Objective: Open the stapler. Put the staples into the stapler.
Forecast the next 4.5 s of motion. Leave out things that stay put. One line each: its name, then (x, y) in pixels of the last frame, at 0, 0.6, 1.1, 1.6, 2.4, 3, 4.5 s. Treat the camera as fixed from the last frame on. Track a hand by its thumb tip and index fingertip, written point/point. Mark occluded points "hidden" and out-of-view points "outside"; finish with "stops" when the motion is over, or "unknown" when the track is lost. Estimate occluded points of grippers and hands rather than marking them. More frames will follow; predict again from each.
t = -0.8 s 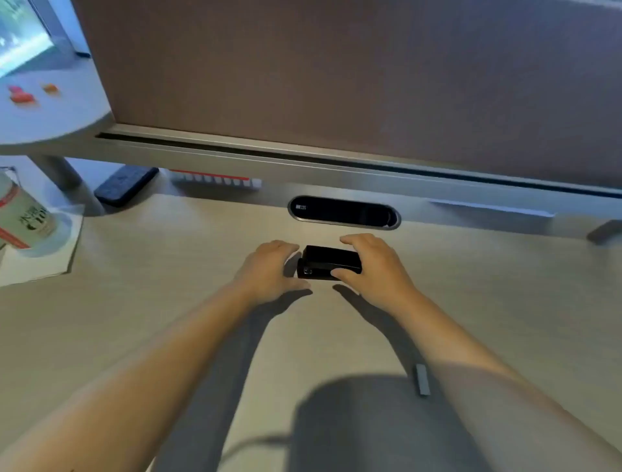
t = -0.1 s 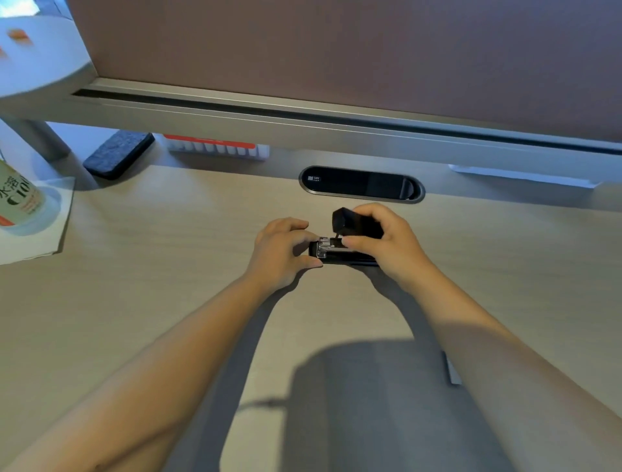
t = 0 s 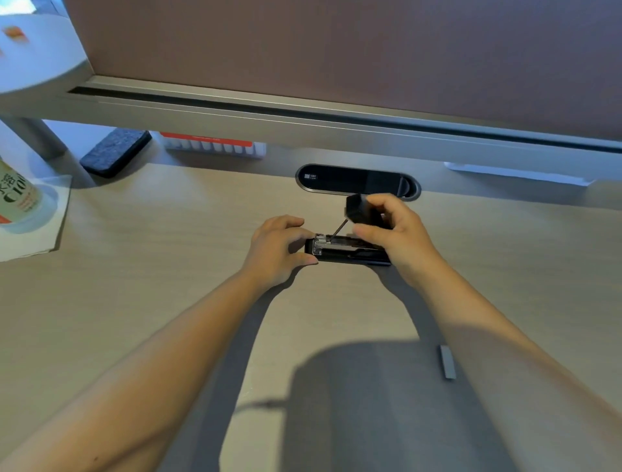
black stapler: (350, 249) (376, 279) (396, 312) (397, 324) (385, 444) (388, 466) outside
silver strip of staples: (447, 362) (447, 362) (447, 362) (442, 368) (357, 444) (356, 467) hidden
left hand: (314, 255)/(314, 235) (311, 282)/(310, 259) (330, 310)/(328, 286) (333, 320)/(332, 290) (324, 428)/(326, 394) (325, 449)/(326, 406) (322, 444)/(325, 410)
right hand: (351, 227)/(352, 208) (450, 285)/(461, 265) (466, 318)/(489, 285) (423, 359)/(438, 365) (355, 437)/(353, 415) (352, 462)/(349, 433) outside/(488, 461)

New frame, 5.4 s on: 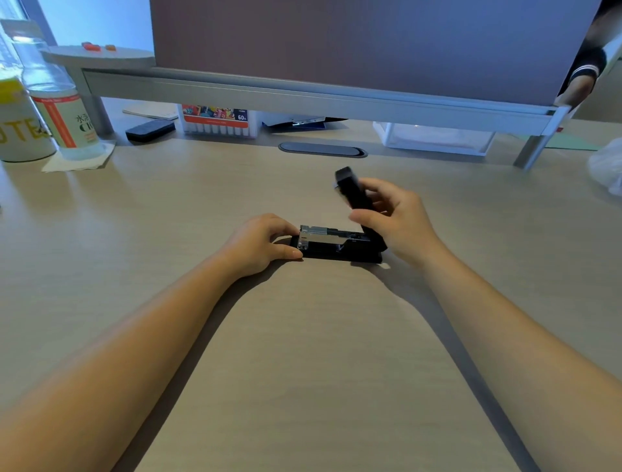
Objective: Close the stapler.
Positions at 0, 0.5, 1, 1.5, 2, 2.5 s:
black stapler: (345, 243) (338, 239) (339, 236) (339, 238) (341, 226) (331, 175)
left hand: (300, 250)/(302, 235) (305, 251)/(305, 233) (314, 214)/(309, 226) (311, 223)/(306, 228) (302, 237)/(298, 222) (304, 181)/(301, 172)
right hand: (348, 209)/(345, 176) (337, 239)/(338, 216) (354, 245)/(350, 221) (353, 244)/(350, 219) (356, 240)/(355, 204) (342, 185)/(353, 160)

